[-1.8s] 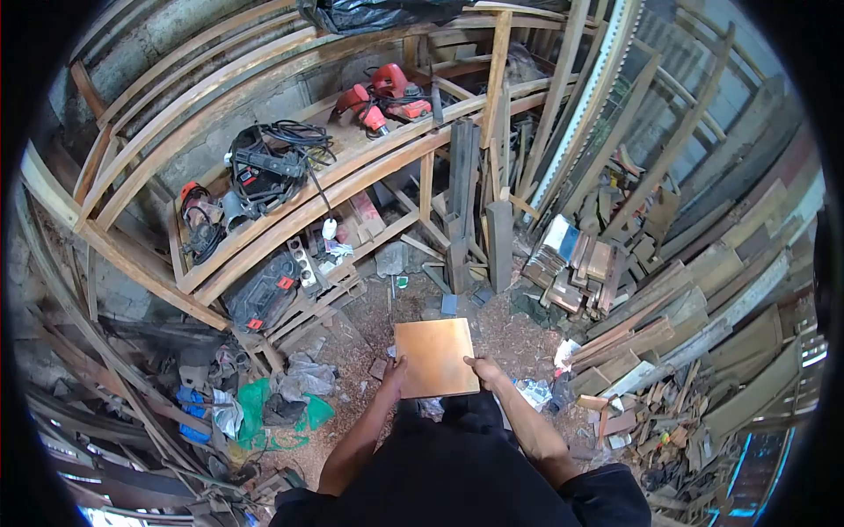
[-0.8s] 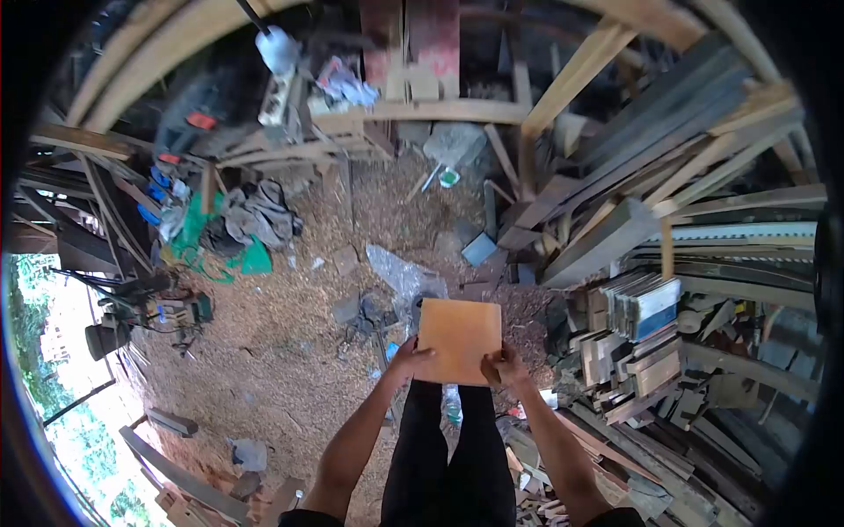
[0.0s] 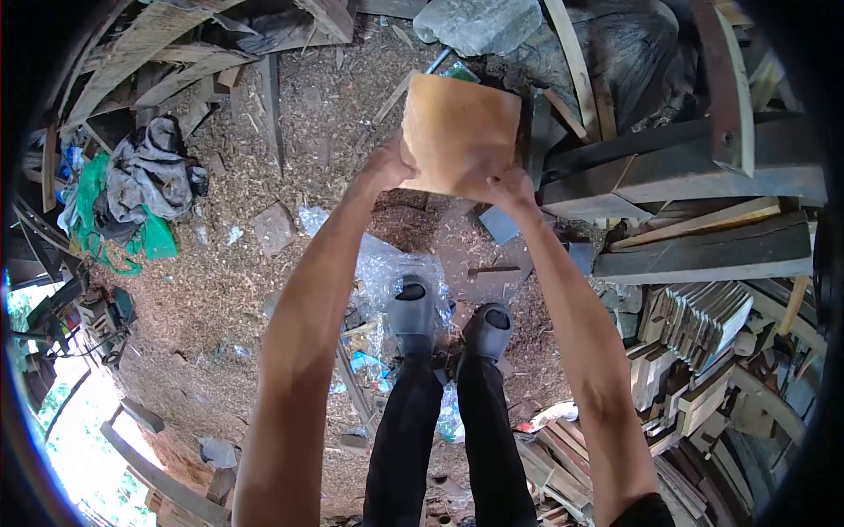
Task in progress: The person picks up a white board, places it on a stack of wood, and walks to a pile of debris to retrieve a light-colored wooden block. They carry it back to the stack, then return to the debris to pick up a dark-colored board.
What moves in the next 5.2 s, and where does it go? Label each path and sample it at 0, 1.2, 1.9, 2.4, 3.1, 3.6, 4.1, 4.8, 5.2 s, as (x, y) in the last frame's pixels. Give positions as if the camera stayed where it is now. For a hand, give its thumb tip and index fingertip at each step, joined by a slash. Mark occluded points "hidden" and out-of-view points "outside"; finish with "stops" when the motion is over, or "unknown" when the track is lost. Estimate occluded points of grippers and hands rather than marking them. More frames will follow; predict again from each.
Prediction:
left hand: (422, 174)/(407, 132) (411, 173)/(398, 131) (406, 258)/(398, 234) outside/(321, 524) outside outside (157, 518)/(159, 514) (107, 469)/(109, 465) (101, 451)/(104, 449)
right hand: (487, 178)/(507, 152) (482, 163)/(483, 152) (490, 260)/(501, 227) (495, 491)/(510, 471) outside/(185, 526) (135, 494)/(135, 483) (93, 457)/(95, 451) (76, 407)/(79, 405) (64, 386)/(66, 384)

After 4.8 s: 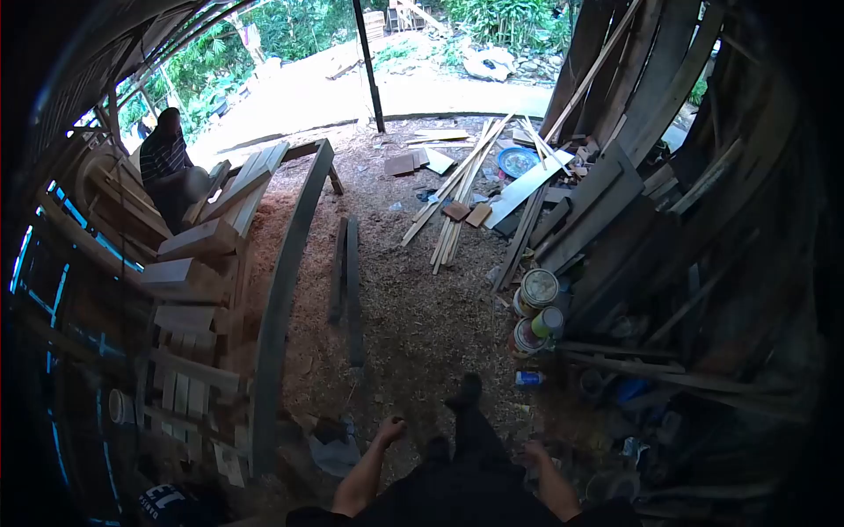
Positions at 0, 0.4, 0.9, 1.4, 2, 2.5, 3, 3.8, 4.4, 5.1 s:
dark brown rectangular board: (400, 165) (400, 165) (400, 165) (400, 165) (400, 165) (400, 165) (400, 165) (399, 164) (403, 145) (421, 101)
left hand: (403, 421)/(404, 420) (402, 362)/(401, 363) (407, 300)/(405, 303) (407, 194)/(407, 197) (392, 168)/(392, 173) (389, 123)/(389, 127) (376, 133)/(375, 137) (389, 165)/(384, 166) (392, 141)/(387, 147) (413, 89)/(413, 93)
right hand: (520, 443)/(517, 443) (519, 352)/(517, 354) (513, 281)/(512, 285) (491, 207)/(490, 210) (468, 201)/(469, 204) (440, 123)/(441, 126) (433, 134)/(434, 137) (406, 160)/(414, 159) (416, 136)/(418, 142) (436, 103)/(438, 108)

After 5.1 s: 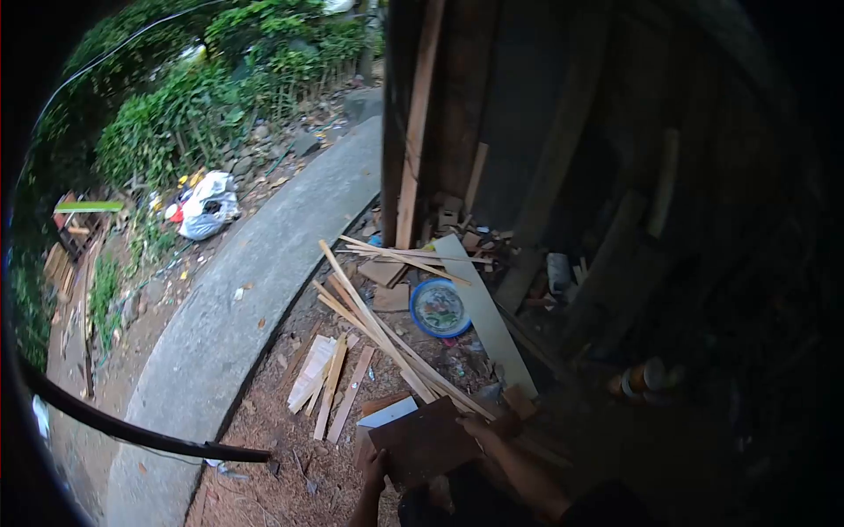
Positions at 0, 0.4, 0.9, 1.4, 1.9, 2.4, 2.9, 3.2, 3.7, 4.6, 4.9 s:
dark brown rectangular board: (425, 444) (467, 474) (564, 517) outside (667, 517) (716, 482) (742, 452) (747, 447) (763, 431) (781, 407) (786, 402)
left hand: (385, 451)/(389, 452) (434, 456)/(438, 463) (561, 489)/(561, 489) (638, 509)/(634, 510) (680, 492)/(676, 495) (723, 458)/(720, 460) (745, 431)/(743, 434) (751, 427)/(749, 430) (765, 414)/(762, 417) (778, 394)/(777, 397) (786, 386)/(783, 392)
right hand: (456, 420)/(457, 418) (504, 474)/(502, 472) outside outside outside (715, 503)/(714, 501) (747, 467)/(745, 466) (750, 461)/(748, 461) (768, 443)/(766, 444) (786, 419)/(784, 418) (791, 412)/(789, 412)

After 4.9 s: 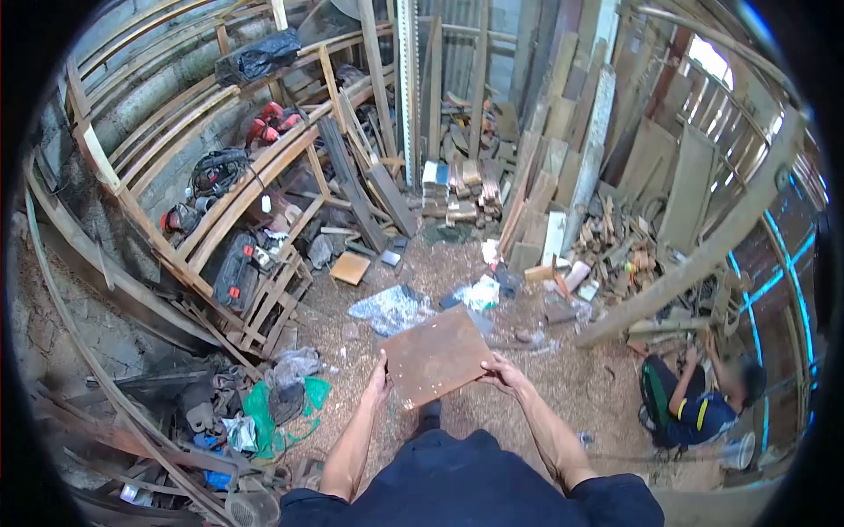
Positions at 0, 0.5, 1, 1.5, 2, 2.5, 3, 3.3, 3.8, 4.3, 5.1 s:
dark brown rectangular board: (437, 356) (421, 264) (413, 201) (392, 184) (360, 184) (365, 217) (355, 247) (348, 252) (347, 255) (348, 258) (351, 263)
left hand: (383, 351)/(399, 353) (380, 283)/(389, 284) (376, 230)/(390, 230) (376, 201)/(380, 211) (356, 205)/(361, 216) (371, 239)/(373, 246) (363, 266)/(364, 270) (352, 269)/(353, 273) (352, 272)/(351, 273) (359, 276)/(359, 276) (416, 282)/(414, 283)
right hand: (486, 364)/(481, 353) (453, 268)/(447, 270) (433, 207)/(428, 205) (407, 185)/(404, 186) (383, 185)/(380, 188) (385, 211)/(383, 216) (374, 243)/(372, 246) (364, 248)/(361, 250) (363, 253)/(360, 253) (364, 257)/(361, 257) (385, 248)/(390, 251)

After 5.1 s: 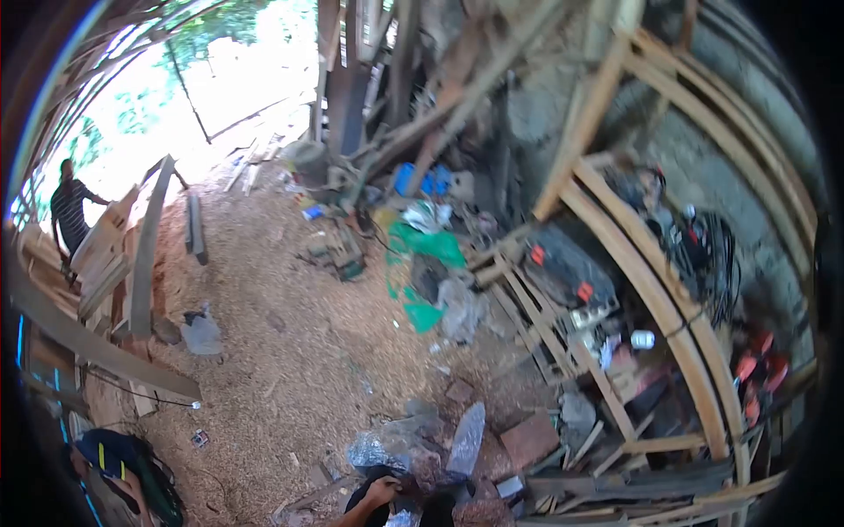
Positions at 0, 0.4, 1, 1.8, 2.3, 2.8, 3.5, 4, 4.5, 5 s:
left hand: (397, 484)/(400, 482) (277, 452)/(283, 454) (220, 418)/(226, 422) (185, 296)/(189, 299) (179, 247)/(183, 251) (183, 206)/(186, 210) (197, 160)/(199, 163) (207, 137)/(209, 140) (219, 126)/(220, 129) (244, 145)/(244, 148)
right hand: (479, 487)/(474, 490) (397, 452)/(394, 462) (340, 378)/(343, 381) (244, 233)/(248, 235) (237, 204)/(242, 208) (246, 176)/(249, 179) (248, 138)/(248, 141) (245, 116)/(247, 118) (252, 117)/(253, 119) (265, 144)/(266, 146)

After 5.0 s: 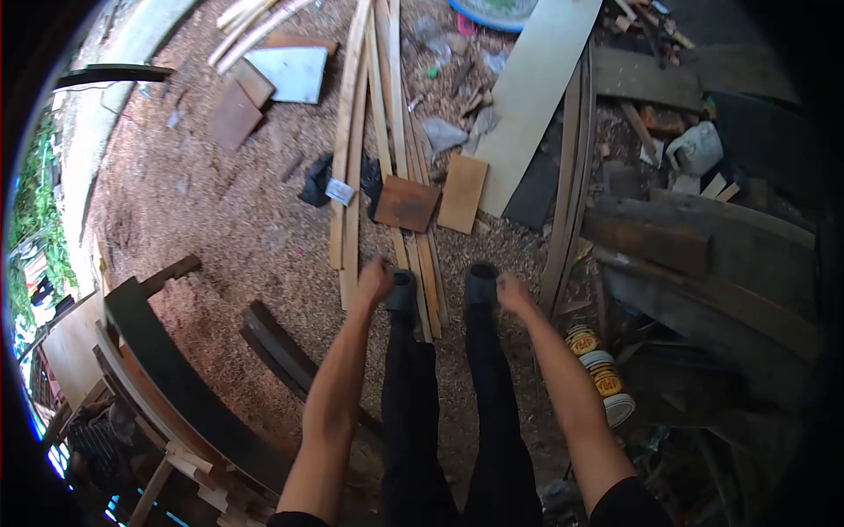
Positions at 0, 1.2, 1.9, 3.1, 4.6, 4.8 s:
small reddish-brown wood block: (406, 204) (409, 287) outside outside outside outside
small light tan wood block: (463, 194) (495, 288) outside outside outside outside
left hand: (390, 266)/(384, 259) (392, 301)/(388, 286) outside outside outside outside
right hand: (502, 285)/(501, 281) (498, 316)/(498, 310) outside outside outside outside

